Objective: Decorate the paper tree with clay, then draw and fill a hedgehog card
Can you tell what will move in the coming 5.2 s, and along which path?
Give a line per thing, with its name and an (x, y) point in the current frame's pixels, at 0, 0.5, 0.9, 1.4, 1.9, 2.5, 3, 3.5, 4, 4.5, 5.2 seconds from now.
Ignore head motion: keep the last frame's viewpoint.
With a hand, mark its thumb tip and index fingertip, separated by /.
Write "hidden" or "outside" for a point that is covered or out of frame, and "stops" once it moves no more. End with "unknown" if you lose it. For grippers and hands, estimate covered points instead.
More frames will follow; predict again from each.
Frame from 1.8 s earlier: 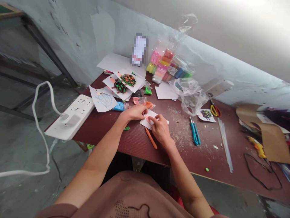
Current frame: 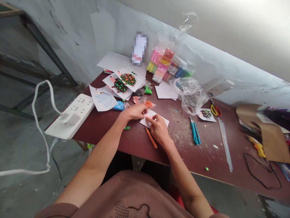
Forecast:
right hand: (153, 123)/(145, 118) (155, 124)/(146, 118) (154, 123)/(145, 118) (152, 121)/(145, 118) (153, 122)/(145, 118) (155, 123)/(146, 119) (155, 124)/(146, 119) (155, 125)/(145, 121) (157, 124)/(148, 119) (156, 125)/(147, 120) (157, 125)/(149, 121)

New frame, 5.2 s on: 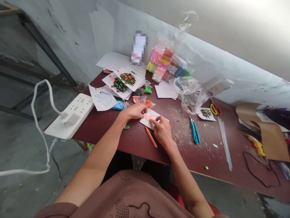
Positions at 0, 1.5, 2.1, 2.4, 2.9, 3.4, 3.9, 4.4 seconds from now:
right hand: (156, 125)/(149, 121) (155, 122)/(148, 118) (151, 119)/(145, 117) (151, 118)/(145, 116) (150, 118)/(144, 117) (150, 120)/(144, 117) stops

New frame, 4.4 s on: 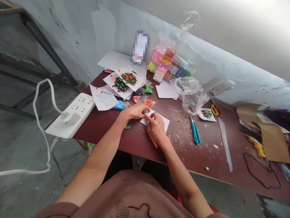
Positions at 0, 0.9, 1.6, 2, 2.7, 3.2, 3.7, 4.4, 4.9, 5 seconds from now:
right hand: (149, 122)/(144, 117) (148, 124)/(144, 119) (153, 119)/(146, 116) (155, 122)/(148, 117) (154, 121)/(146, 118) (154, 121)/(146, 117) (157, 121)/(148, 117) (157, 122)/(149, 117) stops

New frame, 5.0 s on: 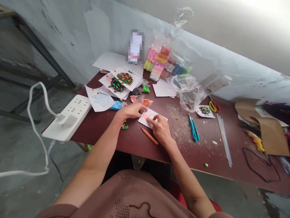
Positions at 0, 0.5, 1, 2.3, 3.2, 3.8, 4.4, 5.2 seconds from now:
left hand: (139, 115)/(146, 112) (139, 115)/(146, 112) (139, 115)/(146, 112) (139, 115)/(147, 113) (140, 114)/(147, 112) (140, 113)/(145, 111) (143, 104)/(147, 104) (143, 108)/(146, 108)
right hand: (154, 122)/(146, 120) (153, 123)/(145, 119) (151, 120)/(145, 116) (157, 122)/(150, 116) (156, 121)/(149, 115) (161, 115)/(159, 116) (161, 111)/(159, 110) (168, 113)/(165, 111)

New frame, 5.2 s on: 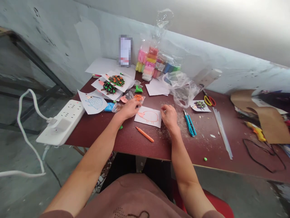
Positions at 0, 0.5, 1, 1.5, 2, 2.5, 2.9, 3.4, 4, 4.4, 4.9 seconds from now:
orange crayon: (145, 134) (145, 134) (145, 134) (145, 133) (158, 111) (158, 113) (154, 114) stops
right hand: (163, 110)/(160, 109) (158, 109)/(153, 108) (195, 152)/(166, 159) (142, 130)/(147, 133) (155, 108)/(154, 103) (154, 110)/(152, 113) (151, 112)/(149, 114) stops

